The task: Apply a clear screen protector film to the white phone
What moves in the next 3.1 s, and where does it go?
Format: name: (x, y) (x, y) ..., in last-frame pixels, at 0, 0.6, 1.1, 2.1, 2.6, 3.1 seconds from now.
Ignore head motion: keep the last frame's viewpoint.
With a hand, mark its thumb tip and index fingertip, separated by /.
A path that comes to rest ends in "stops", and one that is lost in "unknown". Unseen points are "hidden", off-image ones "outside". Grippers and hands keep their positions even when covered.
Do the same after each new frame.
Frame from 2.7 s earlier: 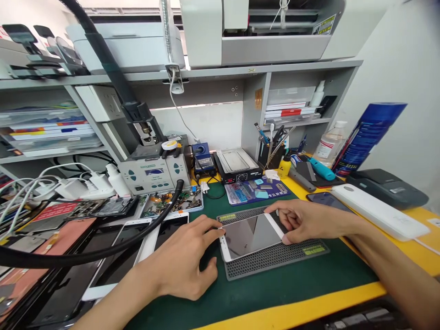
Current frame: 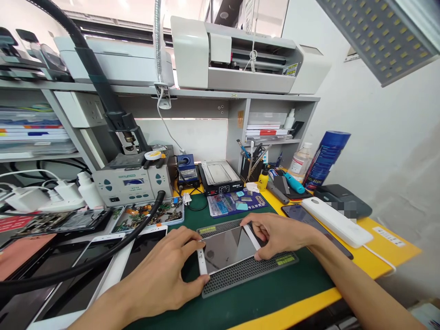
left hand: (204, 274)/(208, 245) (202, 276)/(208, 245) (204, 279)/(208, 247) (204, 281)/(209, 248) (204, 284)/(209, 250) (204, 280)/(210, 251)
right hand: (259, 262)/(244, 229) (259, 259)/(245, 228) (248, 230)/(247, 230) (248, 234)/(254, 236) (247, 233)/(252, 233) (247, 235)/(251, 230)

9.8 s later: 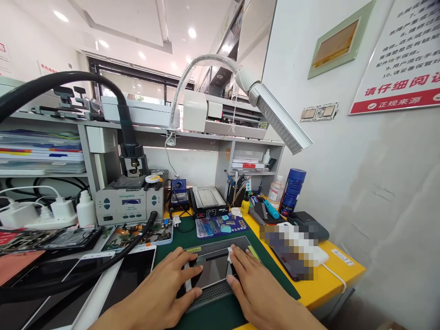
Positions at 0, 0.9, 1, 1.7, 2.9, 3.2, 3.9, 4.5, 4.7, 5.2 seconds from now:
small white wiping cloth: (230, 254) (227, 251) (227, 251) (208, 254) (186, 260) (190, 259) (186, 262) (185, 272) (184, 276) (187, 285)
left hand: (198, 291)/(205, 270) (197, 291)/(206, 267) (197, 291)/(205, 268) (198, 289)/(204, 268) (196, 292)/(200, 281) (197, 294)/(199, 283) (188, 288)/(190, 242) (185, 294)/(195, 266) (185, 294)/(196, 271) (183, 299)/(199, 272)
right hand: (228, 279)/(227, 254) (234, 270)/(224, 253) (234, 271)/(223, 252) (211, 280)/(205, 258) (192, 275)/(184, 265) (196, 274)/(188, 265) (191, 287)/(182, 270) (189, 299)/(180, 294) (186, 300)/(182, 291) (187, 311)/(184, 294)

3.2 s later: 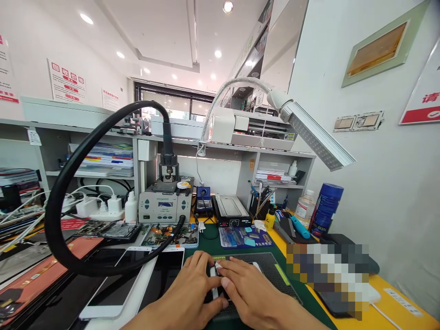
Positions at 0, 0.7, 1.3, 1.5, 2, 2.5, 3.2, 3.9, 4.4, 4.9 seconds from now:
small white wiping cloth: (217, 266) (213, 269) (212, 279) (210, 282) (213, 292) (217, 292) (236, 291) (230, 286) (242, 288) (267, 286)
left hand: (224, 303)/(226, 293) (215, 295)/(216, 249) (213, 301)/(221, 274) (212, 300)/(222, 280) (210, 306)/(225, 281) (215, 294)/(227, 275) (214, 294)/(227, 276) (217, 296)/(224, 274) (220, 297)/(222, 274) (219, 299)/(222, 276)
right hand: (224, 282)/(214, 272) (218, 295)/(209, 276) (216, 306)/(207, 300) (214, 307)/(208, 297) (214, 318)/(210, 301) (224, 317)/(214, 300) (235, 307)/(229, 290) (226, 316)/(223, 292) (242, 320)/(237, 295) (271, 312)/(261, 289)

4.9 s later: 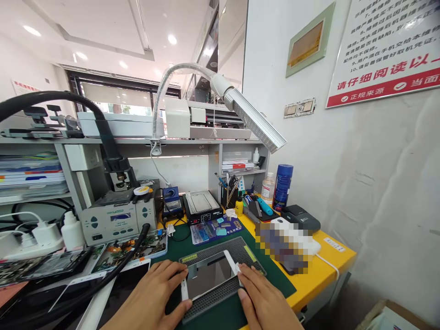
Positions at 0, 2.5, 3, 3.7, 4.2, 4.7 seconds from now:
small white wiping cloth: (236, 270) hidden hidden (180, 285) (185, 289) (203, 285)

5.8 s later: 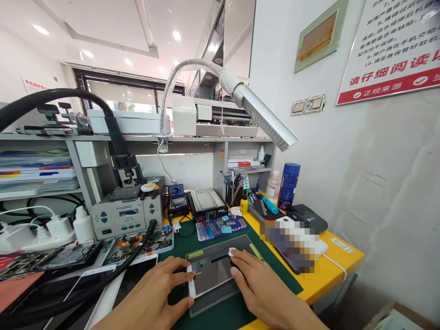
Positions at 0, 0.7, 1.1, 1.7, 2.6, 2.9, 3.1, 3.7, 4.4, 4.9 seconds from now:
small white wiping cloth: (232, 252) (229, 249) (230, 250) (194, 263) (189, 265) (187, 266) (187, 267) hidden hidden (190, 285)
left hand: (190, 298)/(199, 277) (189, 300)/(198, 280) (190, 301)/(199, 281) (190, 303)/(195, 291) (192, 300)/(189, 297) (191, 298)/(189, 302) (189, 300)/(191, 301) (190, 301)/(197, 247) (191, 309)/(204, 270) (183, 313)/(203, 270)
right hand: (233, 272)/(227, 257) (230, 265)/(225, 253) (231, 265)/(225, 254) (198, 282)/(190, 275) (191, 277)/(185, 274) (187, 283)/(179, 271) (187, 289)/(179, 273) (200, 299)/(185, 283) (201, 316)/(183, 292) outside/(178, 300)

